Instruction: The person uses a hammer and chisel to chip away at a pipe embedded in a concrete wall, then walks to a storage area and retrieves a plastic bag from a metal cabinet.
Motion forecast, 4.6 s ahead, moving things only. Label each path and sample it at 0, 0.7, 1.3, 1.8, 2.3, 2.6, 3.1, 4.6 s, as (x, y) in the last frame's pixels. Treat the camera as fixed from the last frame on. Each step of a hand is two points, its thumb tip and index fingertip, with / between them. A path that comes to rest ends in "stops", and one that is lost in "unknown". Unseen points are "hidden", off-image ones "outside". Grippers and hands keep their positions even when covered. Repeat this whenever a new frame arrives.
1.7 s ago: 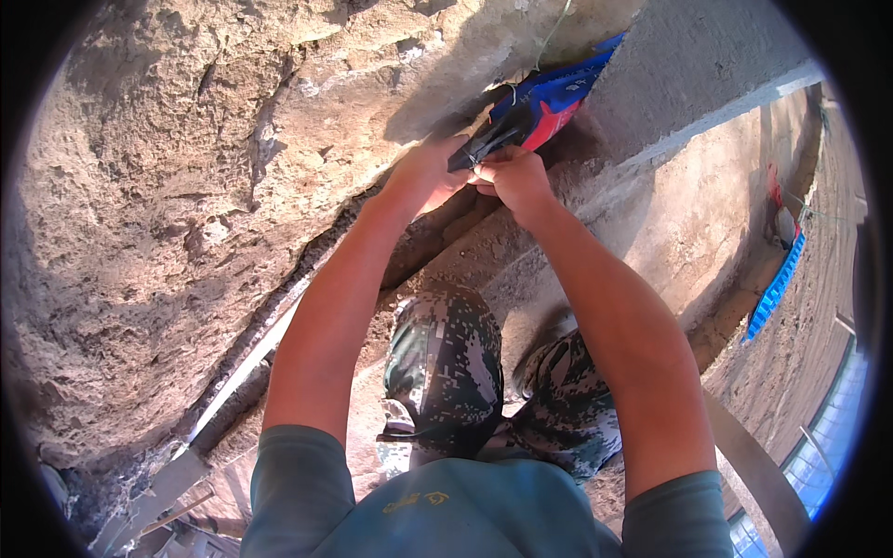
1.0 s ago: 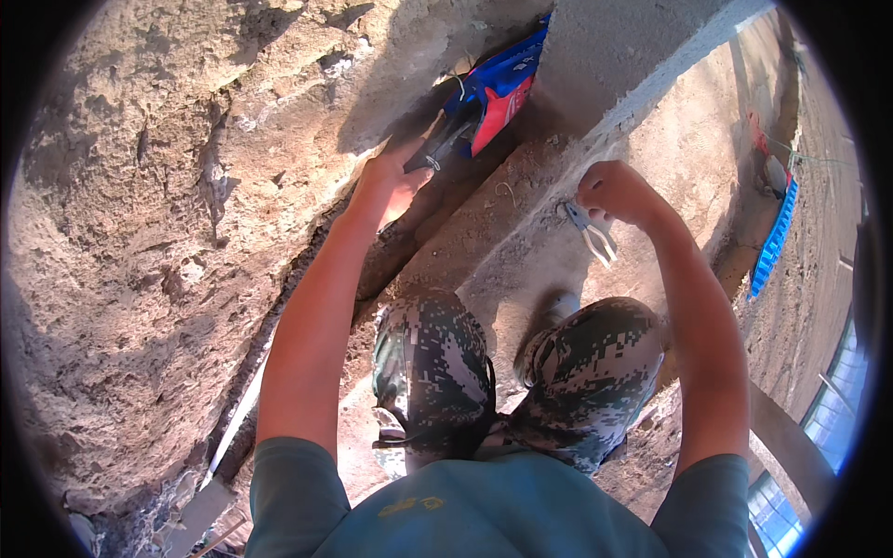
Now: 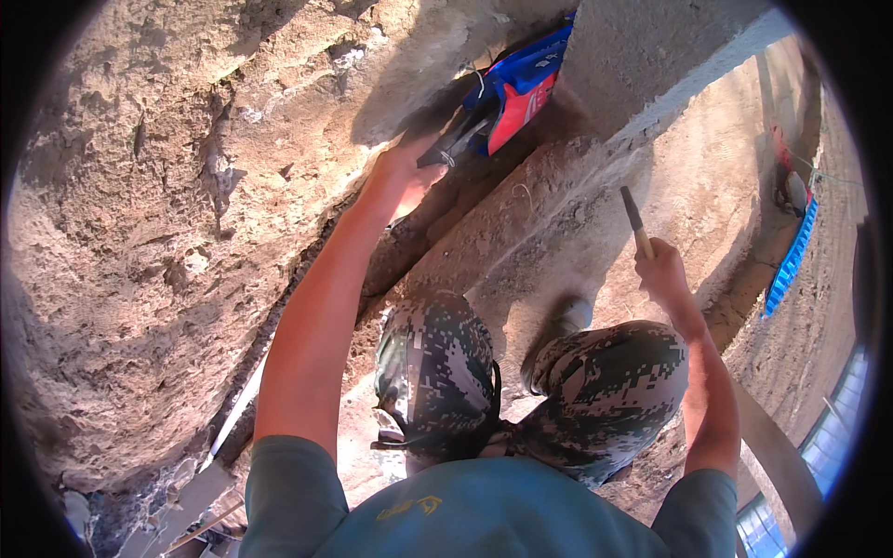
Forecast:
yellow-handled pliers: (638, 230) (492, 194) (486, 183) (487, 183) (487, 180) (483, 181) (483, 184) (490, 181)
right hand: (642, 261)/(642, 261) (516, 225)/(526, 213) (514, 224)/(522, 202) (508, 213)/(519, 204) (508, 206)/(520, 204) (504, 200)/(519, 199) (510, 216)/(518, 206) (508, 208)/(525, 197)

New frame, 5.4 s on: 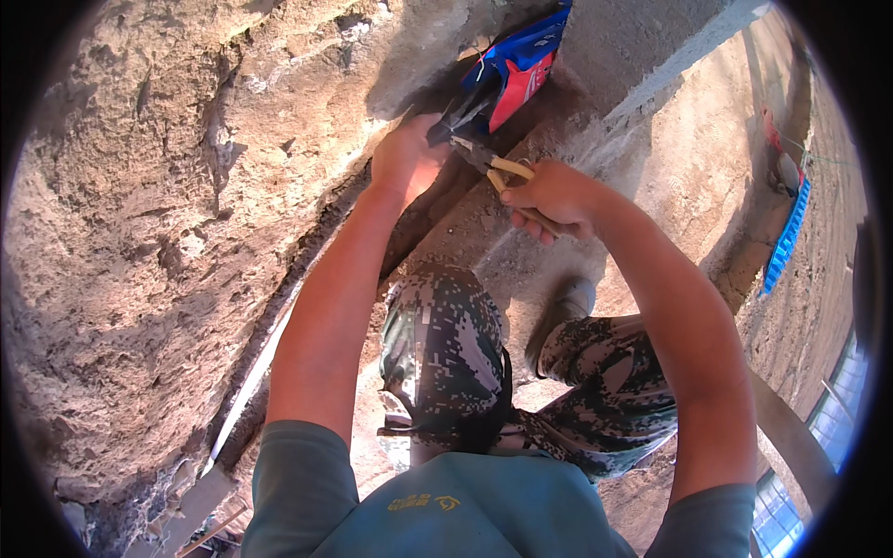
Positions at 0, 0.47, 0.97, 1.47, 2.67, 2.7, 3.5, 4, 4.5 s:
yellow-handled pliers: (494, 166) (497, 163) (498, 152) (500, 157) (498, 166) (499, 166) (494, 172) (490, 169) (511, 158)
black plastic hose: (445, 128) (444, 126) (443, 125) (445, 127) (452, 126) (453, 126) (457, 120) stops
left hand: (446, 147)/(434, 119) (445, 148)/(433, 119) (445, 145)/(431, 116) (448, 147)/(433, 117) (449, 141)/(438, 124) (450, 136)/(440, 124) (446, 115)/(441, 127) stops
right hand: (504, 195)/(511, 201) (506, 212)/(521, 200) (524, 173)/(517, 141) (532, 181)/(525, 153) (511, 191)/(516, 198) (511, 192)/(517, 198) (502, 193)/(505, 203) (501, 182)/(498, 199) (542, 188)/(542, 175)

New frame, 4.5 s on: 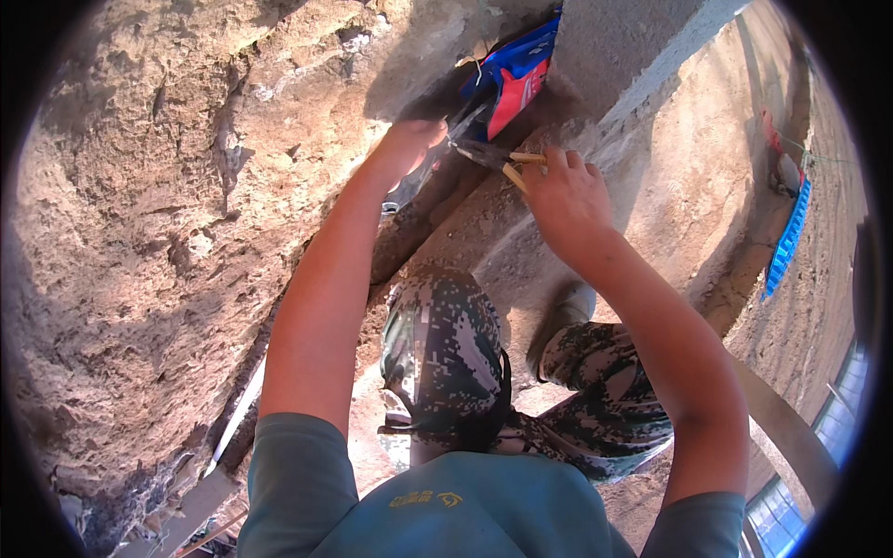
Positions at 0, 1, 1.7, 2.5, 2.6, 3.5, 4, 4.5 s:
yellow-handled pliers: (508, 163) (500, 163) (497, 162) (489, 169) (488, 171) (528, 157) (545, 139) (654, 199)
black plastic hose: (456, 126) (458, 127) (458, 127) (457, 125) (456, 125) (452, 137) (457, 140) (456, 163)
left hand: (446, 126)/(447, 135) (447, 125)/(443, 136) (449, 126)/(446, 137) (446, 125)/(445, 131) (446, 126)/(445, 131) (461, 156)/(451, 137) (458, 160)/(443, 137) (449, 183)/(436, 153)
right hand: (539, 192)/(539, 180) (526, 186)/(530, 179) (522, 188)/(527, 177) (490, 193)/(516, 202) (488, 196)/(503, 205) (534, 185)/(541, 186) (554, 170)/(563, 172) (658, 222)/(662, 233)

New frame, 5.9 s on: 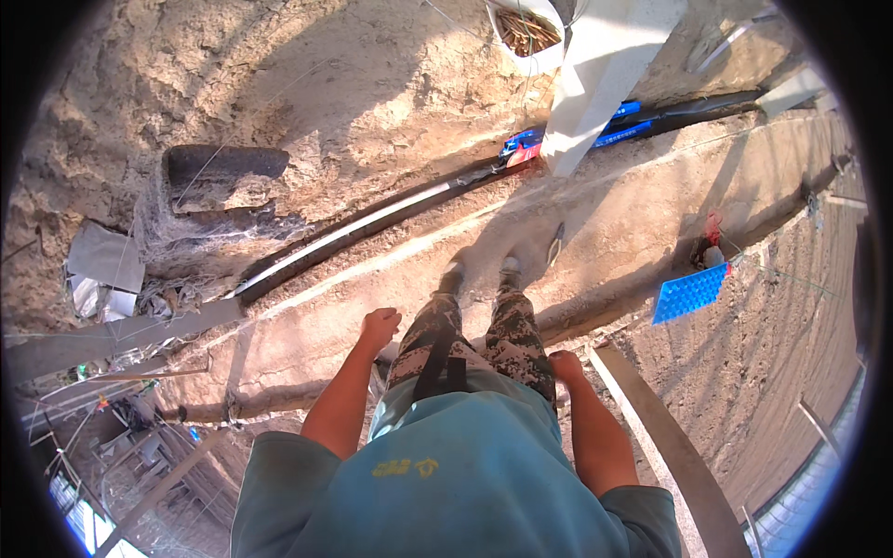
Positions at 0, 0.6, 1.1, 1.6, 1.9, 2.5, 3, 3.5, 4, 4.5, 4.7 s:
yellow-handled pliers: (555, 246) (555, 246) (555, 246) (555, 246) (555, 246) (555, 246) (555, 246) (555, 246) (558, 243) (544, 259) (515, 291)
left hand: (402, 314)/(401, 314) (394, 378)/(400, 381) (378, 433)/(383, 430) (361, 438)/(366, 434) (319, 435)/(325, 432) (307, 396)/(311, 399) (376, 370)/(377, 367) (548, 387)/(554, 368) (558, 378)/(564, 361) (558, 375)/(562, 360) (547, 379)/(551, 368)
right hand: (546, 362)/(548, 359) (554, 281)/(557, 278) (381, 342)/(387, 335) (319, 323)/(322, 321) (235, 343)/(240, 338) (460, 389)/(466, 388) (505, 340)/(509, 338) (559, 275)/(563, 274) (548, 253)/(563, 258) (541, 259)/(542, 269) (517, 293)/(513, 301)

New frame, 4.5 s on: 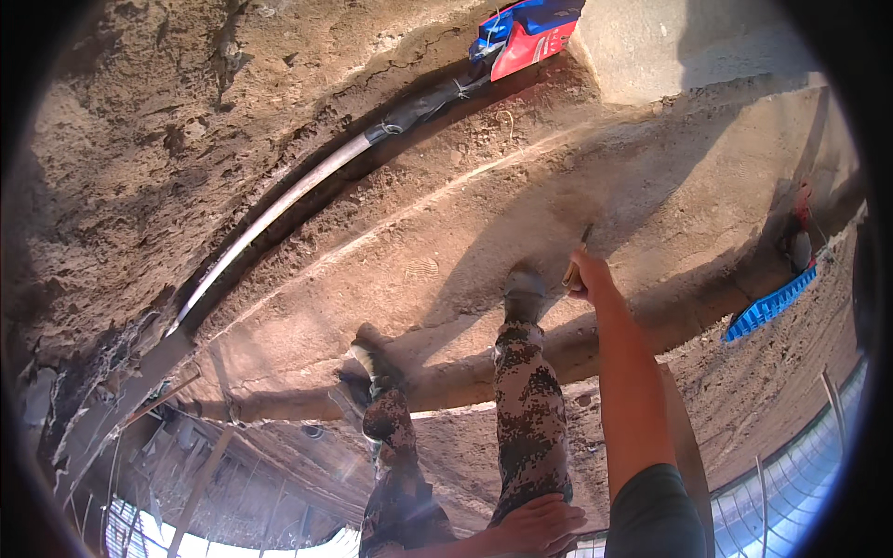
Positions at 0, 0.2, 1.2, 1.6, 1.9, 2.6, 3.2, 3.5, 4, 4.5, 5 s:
yellow-handled pliers: (578, 257) (522, 353) (591, 440) (621, 480) (645, 480) (398, 509) (254, 454) (211, 418) (175, 409) (177, 411) (169, 412)
left hand: (569, 535)/(582, 518) (554, 521)/(565, 508) (409, 507)/(402, 475) (356, 504)/(356, 481) (353, 499)/(354, 480) (327, 493)/(331, 483) (318, 505)/(323, 500) (307, 503)/(313, 495) (285, 477)/(290, 473) (246, 470)/(250, 466) (233, 464)/(236, 461)
right hand: (571, 253)/(572, 267) (527, 349)/(519, 352) (626, 482)/(631, 482) (605, 487)/(617, 469) (627, 487)/(644, 465) (422, 515)/(451, 508) (270, 461)/(283, 461) (214, 421)/(212, 411) (183, 414)/(179, 411) (181, 413)/(177, 413) (171, 413)/(165, 409)

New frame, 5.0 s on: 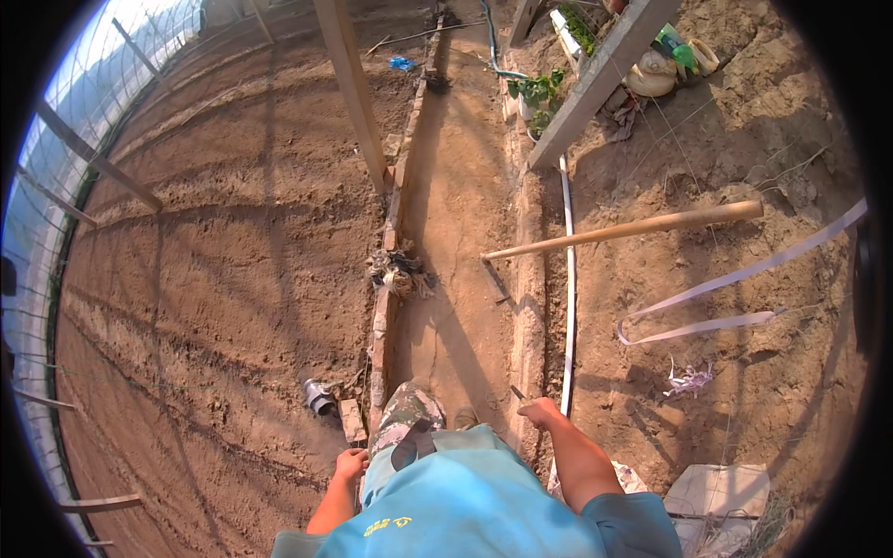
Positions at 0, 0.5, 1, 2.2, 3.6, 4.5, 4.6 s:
yellow-handled pliers: (523, 399) (518, 312) (511, 203) (511, 55) (490, 6) outside outside
left hand: (366, 449)/(366, 448) (367, 276)/(368, 280) (391, 177)/(390, 183) (431, 51)/(428, 56) (435, 3)/(434, 6) outside outside
right hand: (519, 412)/(533, 421) (513, 316)/(525, 327) (513, 204)/(523, 215) (509, 55)/(512, 59) (487, 6)/(488, 7) outside outside

